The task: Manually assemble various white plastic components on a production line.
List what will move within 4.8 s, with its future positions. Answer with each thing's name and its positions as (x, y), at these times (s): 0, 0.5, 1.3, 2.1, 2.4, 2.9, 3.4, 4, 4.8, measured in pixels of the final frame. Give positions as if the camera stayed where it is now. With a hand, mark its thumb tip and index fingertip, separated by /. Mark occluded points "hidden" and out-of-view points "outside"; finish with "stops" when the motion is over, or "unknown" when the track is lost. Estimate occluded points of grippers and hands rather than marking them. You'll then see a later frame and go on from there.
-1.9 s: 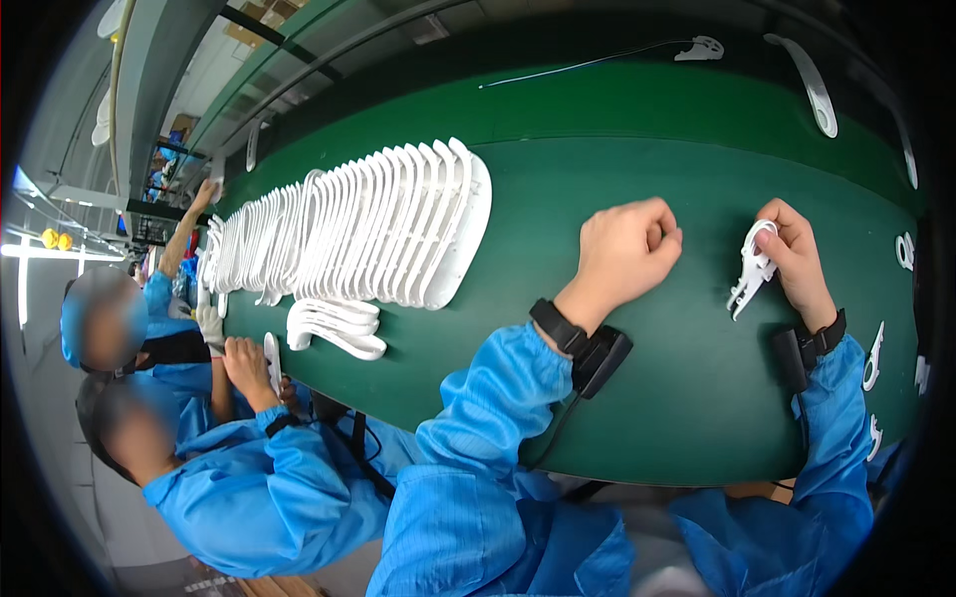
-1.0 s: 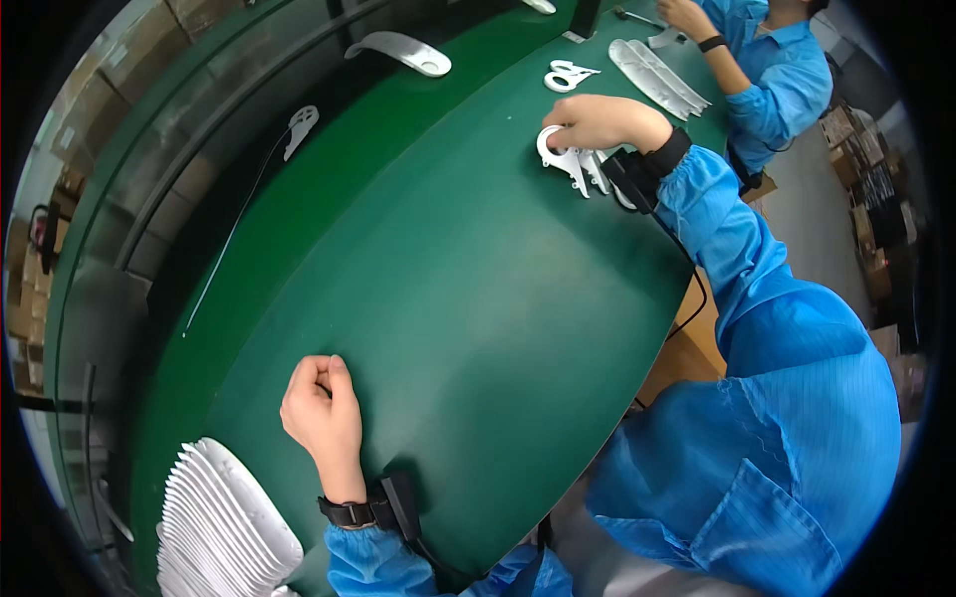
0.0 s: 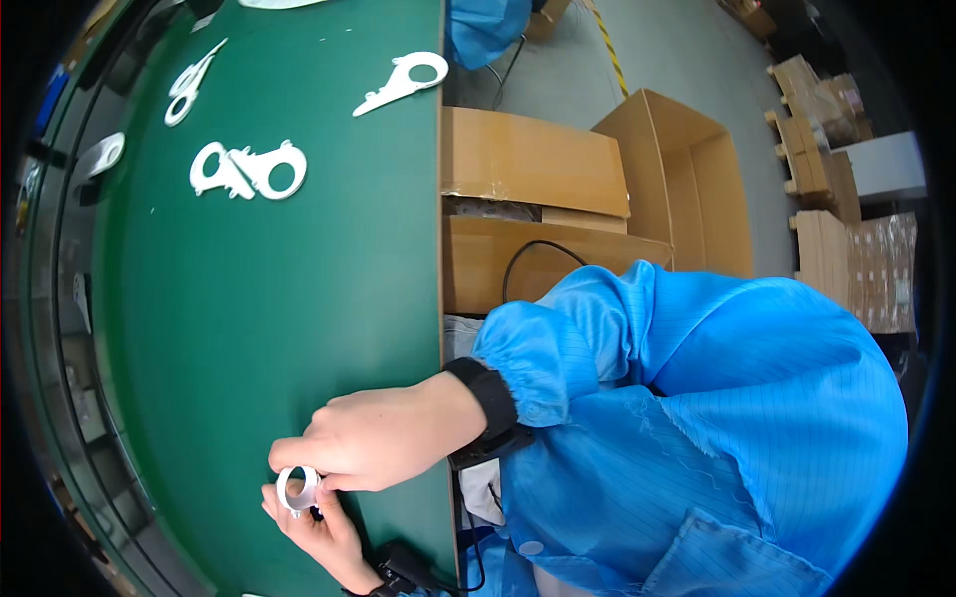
white ring-shaped plastic bracket: (299, 491) (251, 408) (233, 351) (234, 387) (245, 400) (237, 370) (246, 332) (252, 323) (268, 374)
white ring-shaped plastic bracket: (403, 81) (319, 101) (293, 102) stops
cardboard box of white parts: (535, 209) (535, 209) (493, 255) (535, 237) stops
bunch of white plastic brackets: hidden hidden hidden hidden hidden (470, 318) (487, 272) (525, 181) (278, 12)
left hand: (319, 482)/(312, 485) (276, 402)/(284, 427) (266, 337)/(274, 385) (262, 364)/(269, 388) (275, 374)/(277, 396) (267, 346)/(275, 385) (274, 326)/(280, 368) (281, 321)/(288, 358) (289, 389)/(298, 405)
right hand: (331, 485)/(315, 475) (340, 124)/(339, 84) (440, 352)/(437, 355) (452, 324)/(451, 287) (461, 325)/(445, 296) (473, 321)/(449, 306) (506, 277)/(480, 265) (546, 192)/(511, 159) (323, 18)/(287, 1)

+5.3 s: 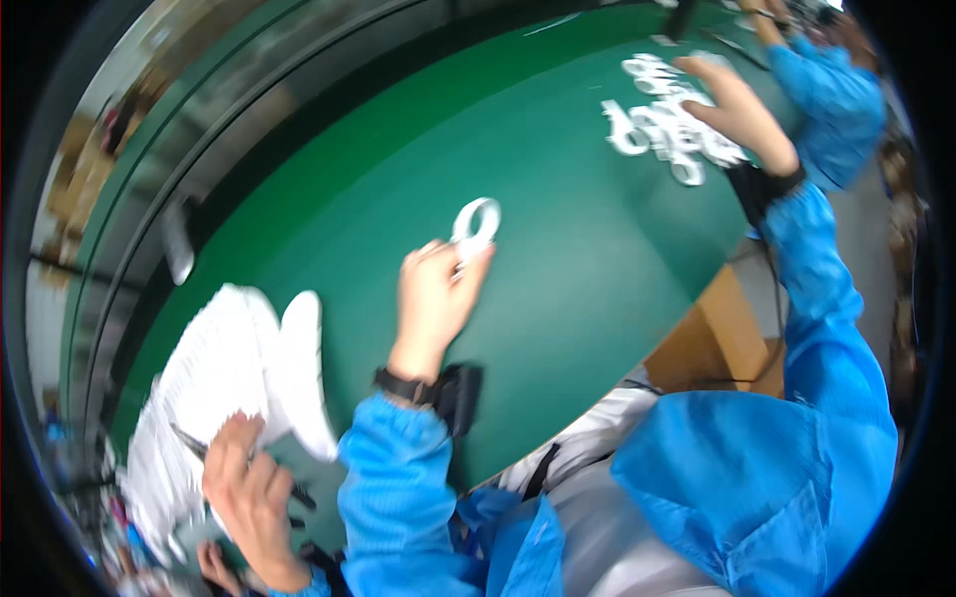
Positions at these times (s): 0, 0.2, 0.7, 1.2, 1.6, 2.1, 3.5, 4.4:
white ring-shaped plastic bracket: (474, 236) (484, 240) (449, 240) (444, 231) (441, 281) (448, 309) (442, 304) hidden
curved white plastic shell: (305, 373) (305, 373) (305, 373) (407, 339) (411, 319) (406, 330) (407, 335) (414, 79)
curved white plastic shell: (178, 243) (178, 243) (178, 243) (178, 243) (178, 243) (178, 243) (178, 243) (303, 117)
left hand: (489, 252)/(473, 267) (489, 259)/(464, 276) (292, 376)/(247, 382) (376, 348)/(370, 337) (418, 308)/(412, 287) (435, 331)/(427, 328) (449, 315)/(428, 301) (322, 149)/(300, 132)
right hand: (684, 104)/(668, 60) (520, 231)/(486, 194) (448, 228)/(455, 232) (447, 227)/(447, 233) (448, 288)/(447, 280) (466, 308)/(449, 296) (451, 301)/(451, 286) (425, 109)/(425, 91)

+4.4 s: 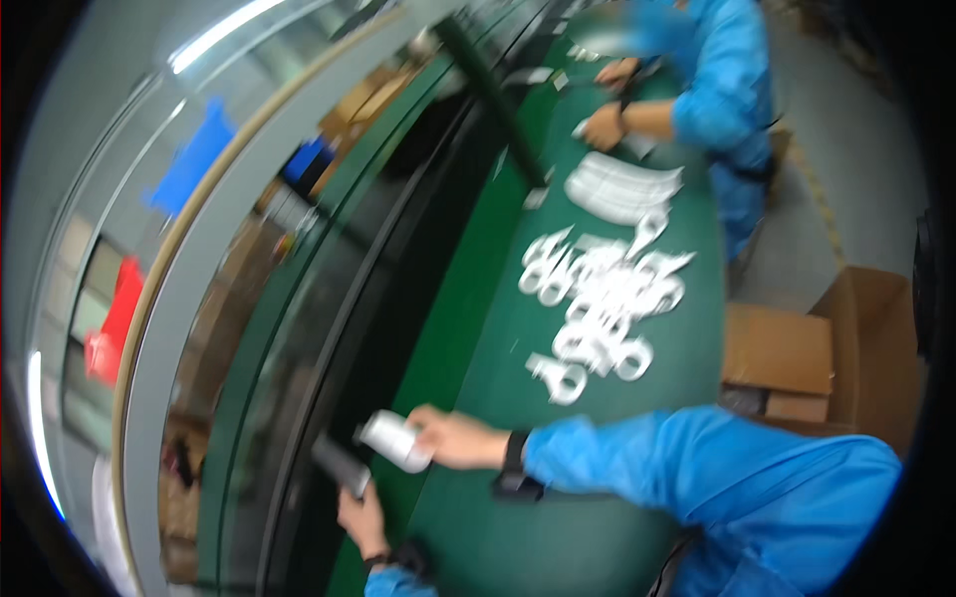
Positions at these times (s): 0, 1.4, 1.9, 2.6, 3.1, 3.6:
curved white plastic shell: (393, 439) (401, 489) stops
curved white plastic shell: (342, 464) outside (502, 550) (467, 563) (478, 552) (470, 561)
white ring-shaped plastic bracket: hidden hidden (579, 324) (498, 516) (495, 541) (506, 544)
left hand: (371, 482)/(348, 472) outside/(303, 596) (516, 531)/(491, 512) (461, 543)/(439, 531) (498, 555)/(487, 557) (505, 555)/(494, 560)
right hand: (419, 441)/(410, 421) (494, 473)/(481, 461) (578, 370)/(575, 336) (493, 515)/(500, 508) (506, 536)/(512, 521) (522, 538)/(505, 523)

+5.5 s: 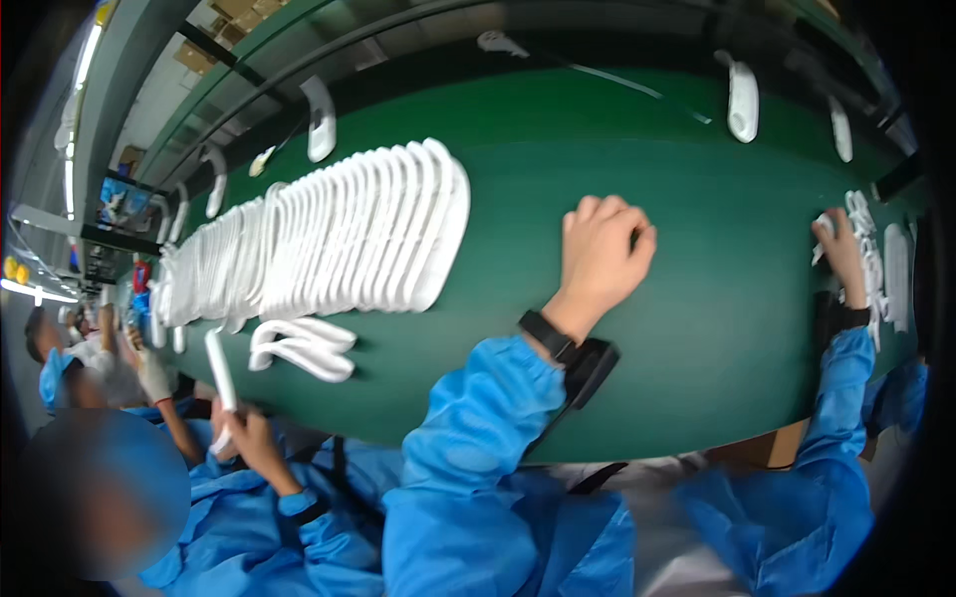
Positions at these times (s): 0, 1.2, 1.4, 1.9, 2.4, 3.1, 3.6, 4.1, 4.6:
white ring-shaped plastic bracket: (822, 237) (742, 204) (747, 207) (680, 275) (653, 283) (643, 303) (650, 313) (647, 295) hidden
curved white plastic shell: hidden (423, 328) (520, 328) (670, 277) (685, 280) (693, 285) (695, 286) (702, 290) (734, 247)
left hand: (648, 235)/(644, 238) (424, 354)/(381, 335) (503, 367)/(477, 329) (634, 294)/(655, 238) (657, 288)/(650, 278) (655, 313)/(662, 297) (650, 318)/(653, 311) (651, 304)/(642, 271) (677, 239)/(680, 223)
right hand: (826, 227)/(837, 210) (751, 205)/(747, 213) (760, 201)/(750, 215) (693, 281)/(695, 282) (692, 297)/(704, 301) (684, 317)/(691, 279) (682, 318)/(685, 292) (676, 312)/(680, 281) (704, 259)/(712, 250)

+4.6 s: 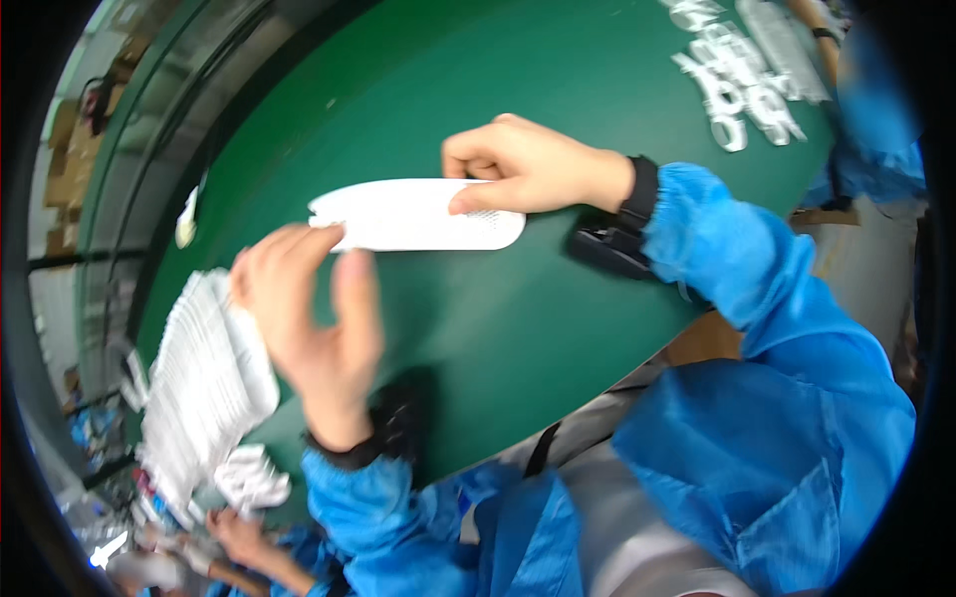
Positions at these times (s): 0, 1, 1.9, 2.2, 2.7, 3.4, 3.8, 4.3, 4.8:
curved white plastic shell: (418, 215) outside stops
white ring-shaped plastic bracket: hidden (709, 68) (599, 119) (488, 150) (498, 167) (503, 160) (493, 169) stops
left hand: (354, 258)/(342, 242) (433, 208)/(427, 219) (422, 222)/(419, 229) (428, 225)/(425, 232) (428, 229)/(425, 231) (430, 237)/(427, 238) (427, 241)/(422, 242) stops
right hand: (448, 213)/(458, 190) (687, 43)/(689, 38) (613, 96)/(604, 86) (500, 135)/(493, 133) (512, 149)/(502, 142) (517, 146)/(502, 136) (508, 155)/(489, 144) (503, 155)/(492, 149) unknown

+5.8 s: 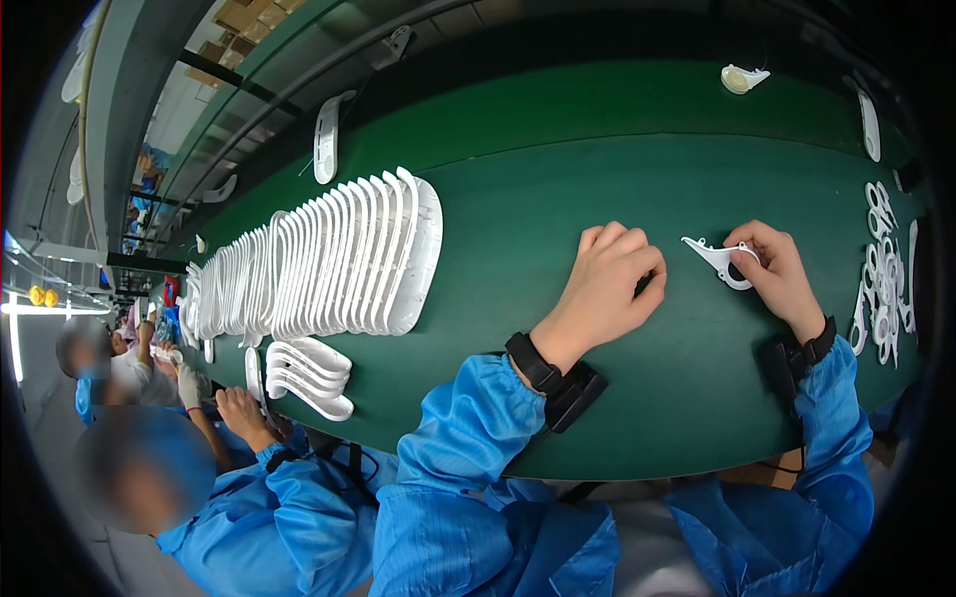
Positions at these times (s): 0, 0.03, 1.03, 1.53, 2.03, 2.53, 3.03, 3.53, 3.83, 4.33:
white ring-shaped plastic bracket: (720, 260) (721, 260) (713, 242) (710, 249) (707, 248) (708, 251) (724, 206) (680, 273) (657, 286) (656, 291)
curved white plastic shell: (326, 139) (326, 139) (326, 139) (381, 87) (390, 77) (518, 58) (633, 303) (625, 288) (630, 301) (617, 294)
left hand: (656, 280)/(652, 279) (656, 280)/(652, 279) (500, 78)/(492, 77) (415, 119)/(403, 113) (397, 106)/(399, 106) (520, 23)/(518, 14) (653, 277)/(661, 233) (623, 275)/(629, 242) (632, 303)/(645, 283) (648, 307)/(633, 302)
right hand: (732, 253)/(730, 249) (732, 252)/(730, 249) (727, 236)/(720, 230) (722, 241)/(713, 238) (716, 243)/(707, 235) (717, 245)/(709, 235) (742, 208)/(735, 190) (691, 273)/(685, 265) (668, 281)/(664, 269) (670, 306)/(655, 286)

